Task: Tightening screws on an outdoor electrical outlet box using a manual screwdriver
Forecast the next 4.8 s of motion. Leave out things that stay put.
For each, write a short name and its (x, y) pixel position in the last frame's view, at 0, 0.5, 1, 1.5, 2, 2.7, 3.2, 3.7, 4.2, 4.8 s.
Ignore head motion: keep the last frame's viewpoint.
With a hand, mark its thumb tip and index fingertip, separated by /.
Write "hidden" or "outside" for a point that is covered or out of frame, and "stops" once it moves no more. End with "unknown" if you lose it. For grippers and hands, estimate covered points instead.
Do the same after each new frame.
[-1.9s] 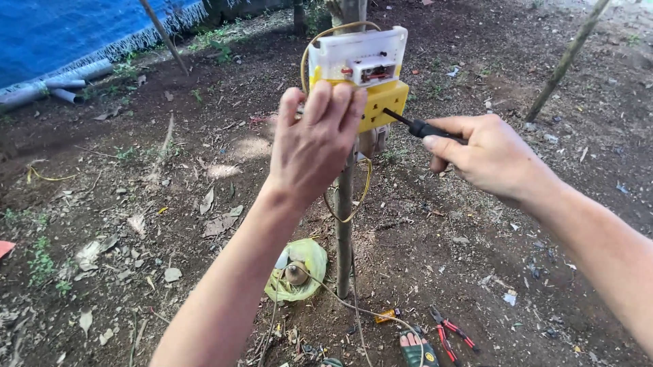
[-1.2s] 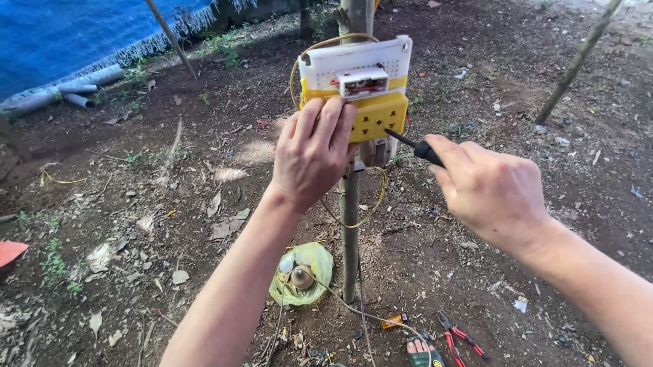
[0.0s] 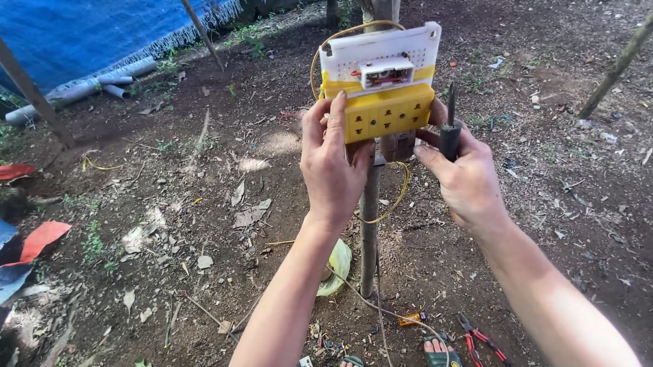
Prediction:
black-handled screwdriver: (450, 135) (446, 160) (447, 139) (429, 145) (437, 138) (445, 132) (446, 135) (444, 131) (436, 131) (423, 124)
left hand: (369, 144)/(339, 91) (361, 137)/(295, 89) (359, 139)/(317, 96) (356, 146)/(304, 113) (376, 208)/(328, 173) (382, 210)/(327, 172) (389, 213)/(333, 175) stops
right hand: (414, 148)/(432, 104) (462, 170)/(459, 141) (462, 151)/(458, 128) (436, 152)/(422, 165) (447, 145)/(438, 155) (444, 141)/(442, 154) (442, 141)/(446, 126) (443, 150)/(448, 116) (452, 128)/(459, 111) (459, 141)/(447, 125)

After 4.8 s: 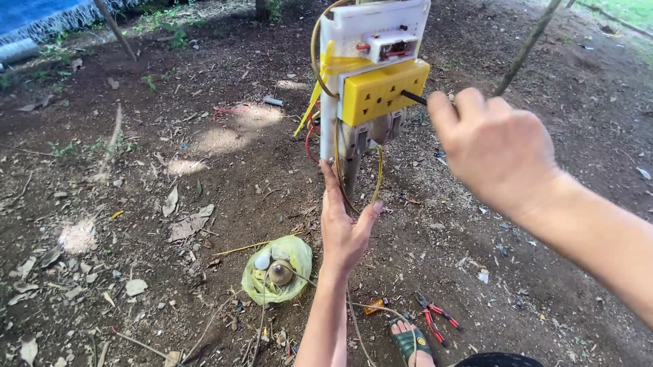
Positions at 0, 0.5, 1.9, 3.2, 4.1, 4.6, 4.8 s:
black-handled screwdriver: (421, 101) (440, 120) (434, 109) (441, 108) (432, 112) (444, 105) (444, 105)
right hand: (460, 116)/(446, 101) (447, 138)/(438, 109) (442, 111)/(440, 83) (449, 112)/(459, 117) (431, 124)/(435, 90) (437, 121)/(453, 76) (448, 116)/(452, 108)

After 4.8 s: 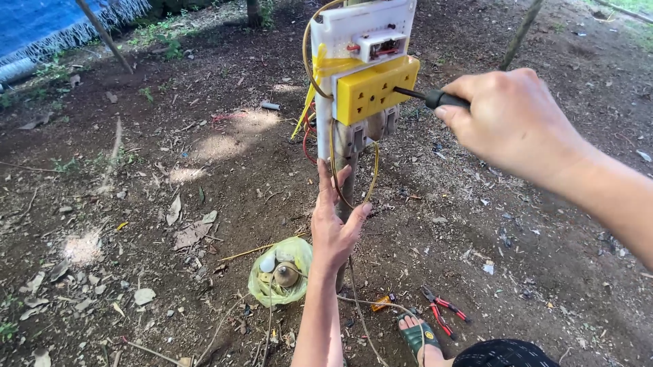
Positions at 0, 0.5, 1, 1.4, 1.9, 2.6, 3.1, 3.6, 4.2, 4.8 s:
black-handled screwdriver: (437, 99) (429, 107) (435, 104) (424, 100) (413, 95) (445, 114) (447, 117) (442, 116) (442, 122) (436, 138)
left hand: (370, 202)/(317, 161) (367, 202)/(316, 164) (368, 204)/(316, 165) (371, 204)/(316, 165) (365, 200)/(312, 166) (425, 109)/(418, 102) (429, 108)/(423, 96) (425, 110)/(422, 89) (424, 110)/(425, 88) (440, 112)/(427, 95)
right hand: (441, 110)/(445, 102) (432, 117)/(435, 138) (429, 110)/(430, 80) (447, 86)/(446, 91) (440, 102)/(425, 81) (447, 155)/(482, 111) (443, 145)/(503, 134) (461, 135)/(508, 156) (461, 149)/(505, 154) (445, 176)/(480, 169)

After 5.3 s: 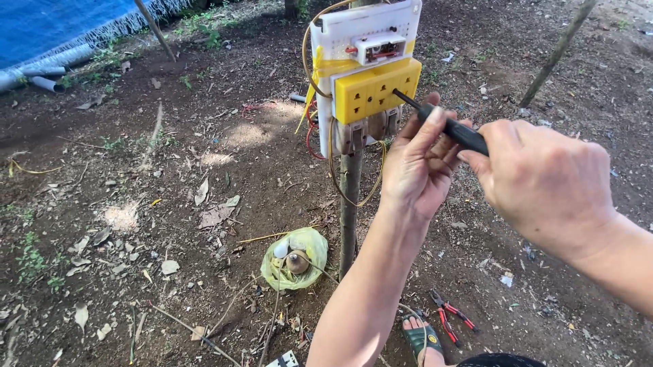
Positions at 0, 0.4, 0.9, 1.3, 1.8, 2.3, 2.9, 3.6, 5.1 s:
black-handled screwdriver: (453, 128) (453, 118) (447, 114) (453, 118) (444, 119) (441, 116) (447, 119) (438, 114) (405, 163)
yellow outlet cover: (377, 90) (377, 90) (377, 90) (377, 90) (377, 90) (377, 90) (377, 90) (377, 90) (414, 100)
left hand: (440, 115)/(435, 97) (439, 113)/(434, 88) (434, 110)/(431, 87) (438, 112)/(435, 86) (438, 115)/(437, 88) (433, 112)/(437, 87) (435, 109)/(438, 90) (433, 120)/(435, 88) (394, 127)/(422, 121)
right hand: (470, 158)/(504, 152) (473, 143)/(484, 120) (469, 138)/(471, 108) (472, 138)/(479, 114) (458, 155)/(458, 128) (478, 138)/(461, 123) (468, 142)/(454, 127) (451, 146)/(461, 111) (403, 174)/(412, 155)

